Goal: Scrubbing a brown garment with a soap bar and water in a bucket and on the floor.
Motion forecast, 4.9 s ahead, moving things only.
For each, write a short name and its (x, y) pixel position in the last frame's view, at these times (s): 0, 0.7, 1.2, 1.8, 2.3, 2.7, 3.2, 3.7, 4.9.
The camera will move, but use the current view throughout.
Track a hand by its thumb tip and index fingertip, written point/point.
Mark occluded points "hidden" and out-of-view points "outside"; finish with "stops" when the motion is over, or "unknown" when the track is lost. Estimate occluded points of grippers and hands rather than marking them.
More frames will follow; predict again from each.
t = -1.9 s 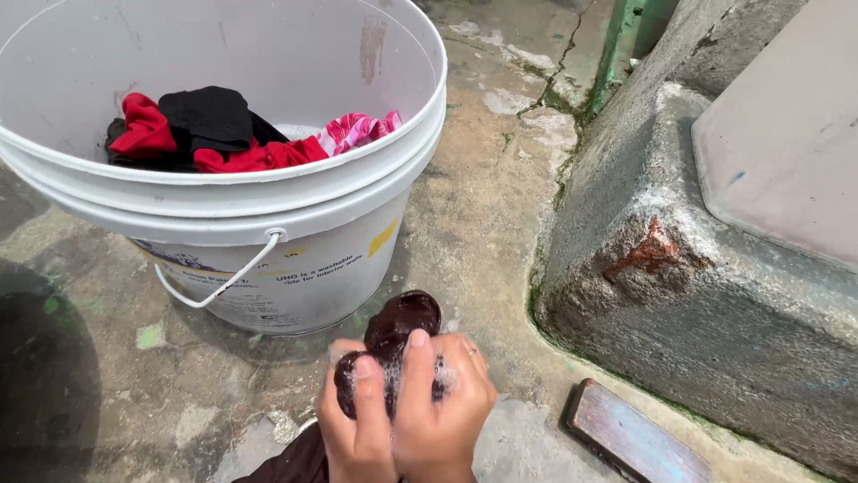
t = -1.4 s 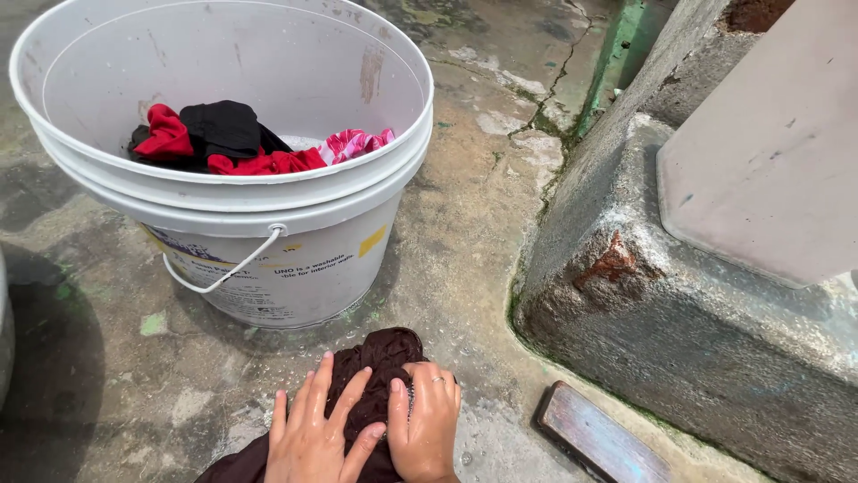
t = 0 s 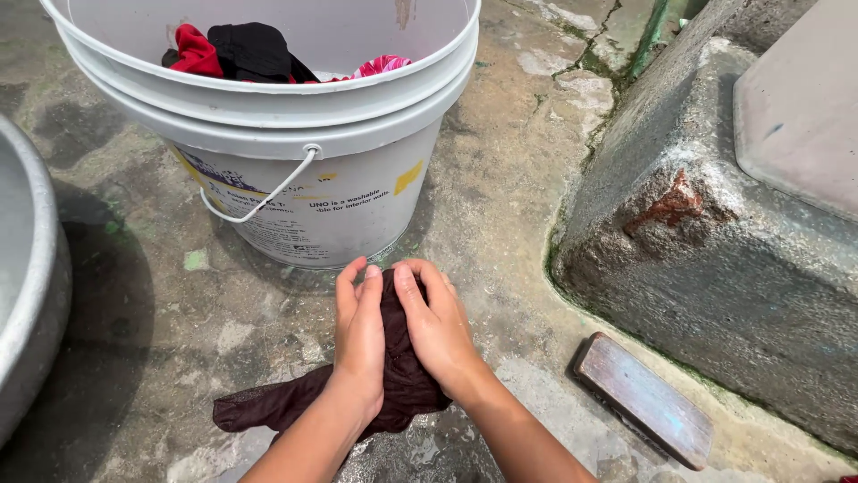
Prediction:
dark brown garment: (382, 362) (394, 380) (406, 376) (417, 365) (420, 343) (429, 332) (436, 364) (456, 380) (454, 341)
left hand: (363, 275)/(379, 275) (379, 353)/(356, 349) (359, 331)/(328, 307) (393, 319)/(374, 298) (428, 339)/(416, 308) (402, 266)/(412, 293) (397, 282)/(390, 275) (454, 371)/(436, 347) (449, 322)/(443, 315)
right hand: (406, 271)/(400, 278) (426, 305)/(416, 311) (458, 317)/(466, 304) (467, 303)/(469, 313) (456, 316)/(463, 336) (457, 275)/(443, 305) (471, 286)/(487, 281) (442, 366)/(457, 345) (455, 313)/(459, 312)

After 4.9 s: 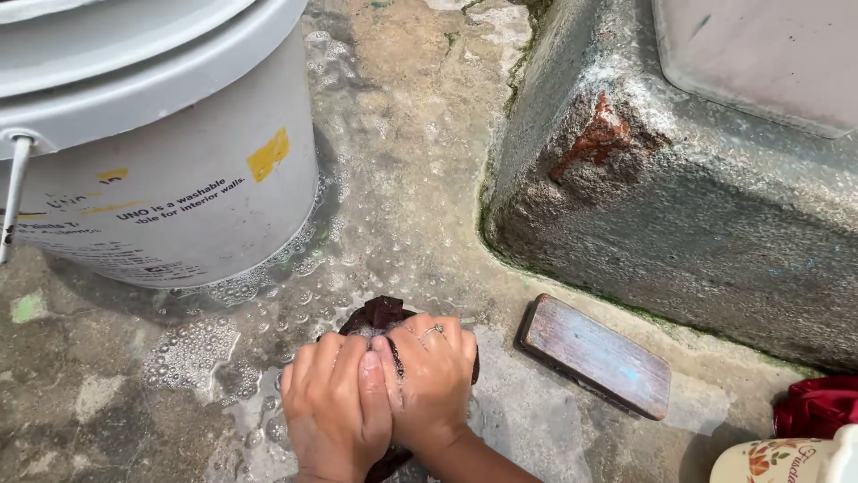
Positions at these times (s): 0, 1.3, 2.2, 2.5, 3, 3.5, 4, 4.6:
dark brown garment: (385, 376) outside (369, 407) (376, 456) (373, 412) (457, 447) (459, 415) (452, 416)
left hand: (373, 355)/(369, 342) (399, 402)/(386, 412) (357, 348)/(352, 360) outside/(373, 445) (363, 353)/(358, 369) (433, 424)/(427, 427) (427, 375)/(423, 392) (423, 375)/(418, 387)
right hand: (381, 341)/(389, 335) (404, 406)/(410, 419) (373, 346)/(384, 345) outside/(388, 441) (376, 356)/(387, 359) (455, 432)/(465, 409) (461, 383)/(476, 394) (453, 377)/(470, 388)

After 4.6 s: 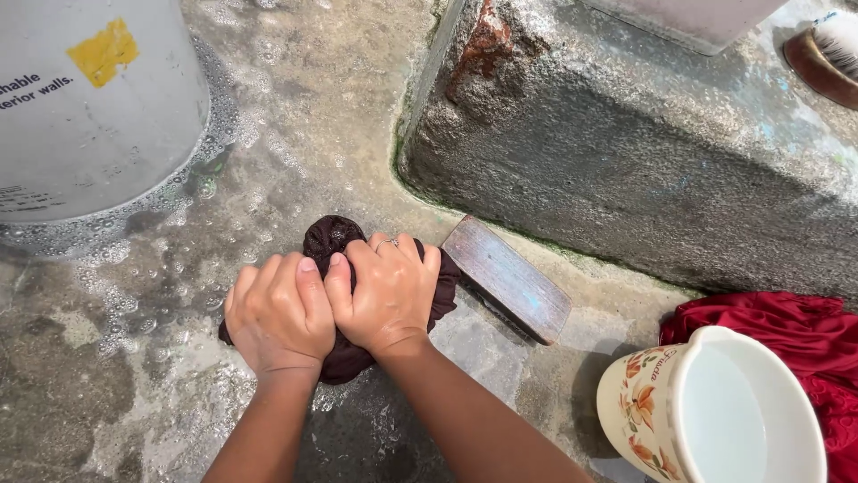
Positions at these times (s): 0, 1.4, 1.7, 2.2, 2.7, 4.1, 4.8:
dark brown garment: (338, 298) (338, 275) (344, 273) (325, 257) (329, 259) (364, 255) (336, 264)
left hand: (307, 260)/(309, 277) (287, 209)/(290, 242) (291, 228)/(291, 235) (321, 302)/(249, 257) (322, 316)/(248, 256) (331, 312)/(248, 259) (325, 318)/(242, 259)
right hand: (335, 260)/(355, 273) (329, 207)/(353, 226) (327, 251)/(350, 204) (311, 190)/(340, 177) (267, 208)/(293, 216) (219, 217)/(250, 266) (406, 153)/(435, 201)

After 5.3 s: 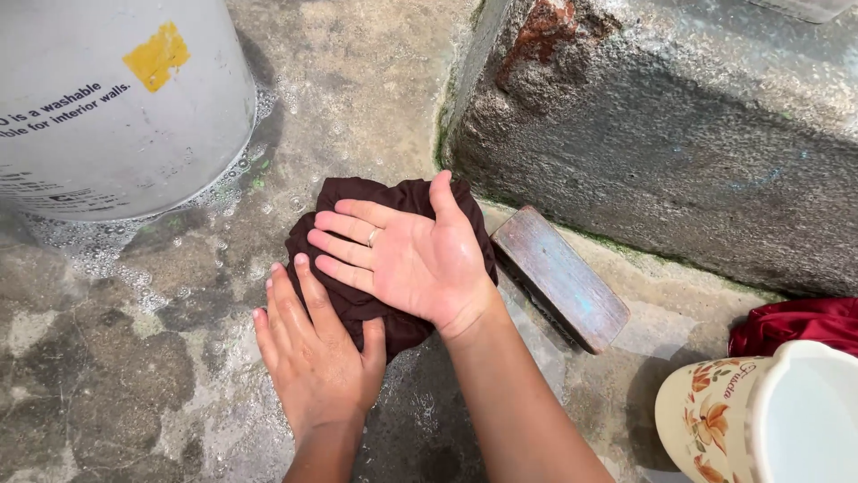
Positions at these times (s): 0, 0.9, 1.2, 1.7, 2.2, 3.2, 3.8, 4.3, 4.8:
right hand: (439, 179)/(329, 202) (547, 215)/(460, 179) (312, 257)/(349, 178) (329, 252)/(370, 161) (384, 223)/(436, 170) (364, 256)/(431, 181) (370, 272)/(412, 213) (374, 272)/(412, 217) (374, 271)/(408, 220)

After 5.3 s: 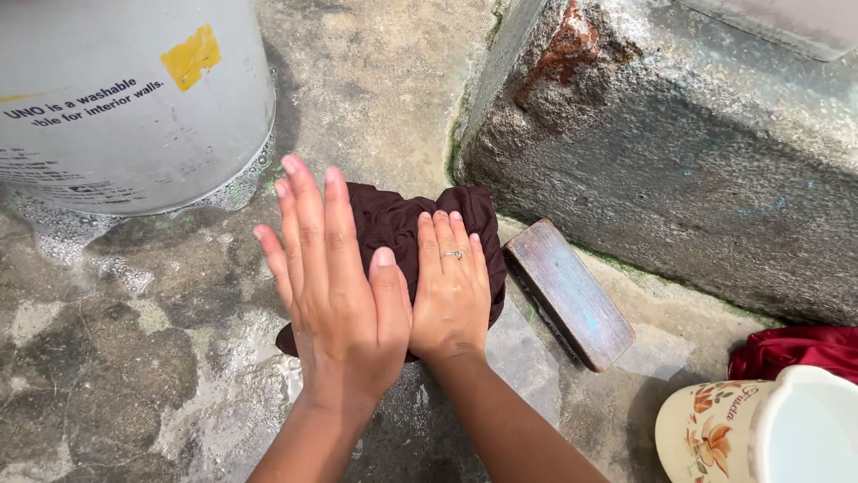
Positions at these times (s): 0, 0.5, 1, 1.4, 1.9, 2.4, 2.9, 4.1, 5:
left hand: (388, 260)/(322, 181) (360, 257)/(332, 206) (376, 284)/(335, 223) (421, 260)/(396, 184) (379, 268)/(363, 211) (375, 270)/(354, 215) (374, 271)/(351, 216) (380, 271)/(360, 237) (376, 212)/(355, 229)
right hand: (399, 268)/(431, 217) (400, 263)/(431, 215) (399, 262)/(428, 215) (407, 262)/(430, 216) (408, 262)/(431, 217) (404, 265)/(426, 219) (403, 265)/(427, 219) (386, 267)/(410, 226) (398, 201)/(415, 223)

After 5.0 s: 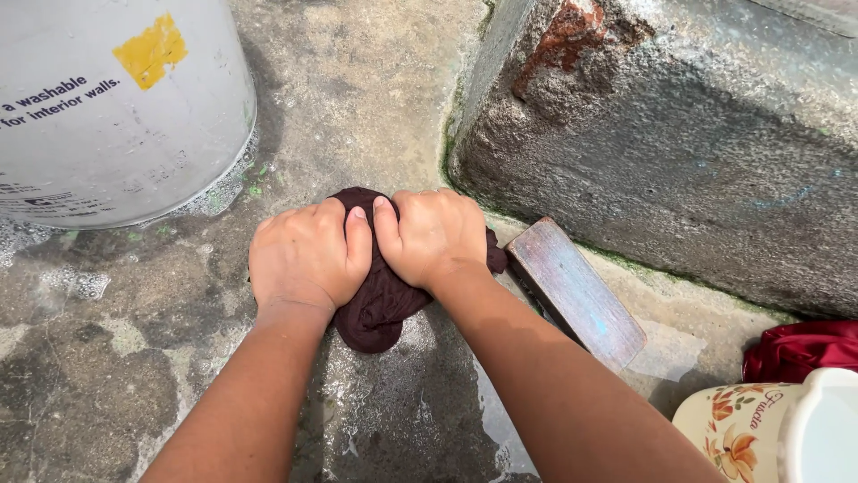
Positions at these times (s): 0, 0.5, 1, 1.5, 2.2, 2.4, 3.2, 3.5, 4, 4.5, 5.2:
dark brown garment: (378, 266) (376, 243) (369, 219) (385, 274) (379, 345) (377, 321) (375, 259) (367, 259) (371, 268) (377, 351) (387, 279)
left hand: (357, 214)/(336, 233) (344, 178)/(329, 208) (335, 149)/(316, 166) (340, 214)/(344, 182) (361, 338)/(351, 316) (355, 291)/(343, 300) (333, 206)/(322, 226) (336, 204)/(313, 218) (315, 197)/(310, 233) (365, 389)/(332, 319) (371, 243)/(348, 252)
right hand: (380, 202)/(402, 224) (386, 175)/(410, 199) (383, 143)/(406, 166) (355, 211)/(362, 173) (375, 356)/(387, 313) (378, 309)/(396, 289) (359, 198)/(388, 209) (356, 216)/(371, 215) (356, 197)/(383, 216) (370, 410)/(383, 319) (389, 239)/(410, 241)

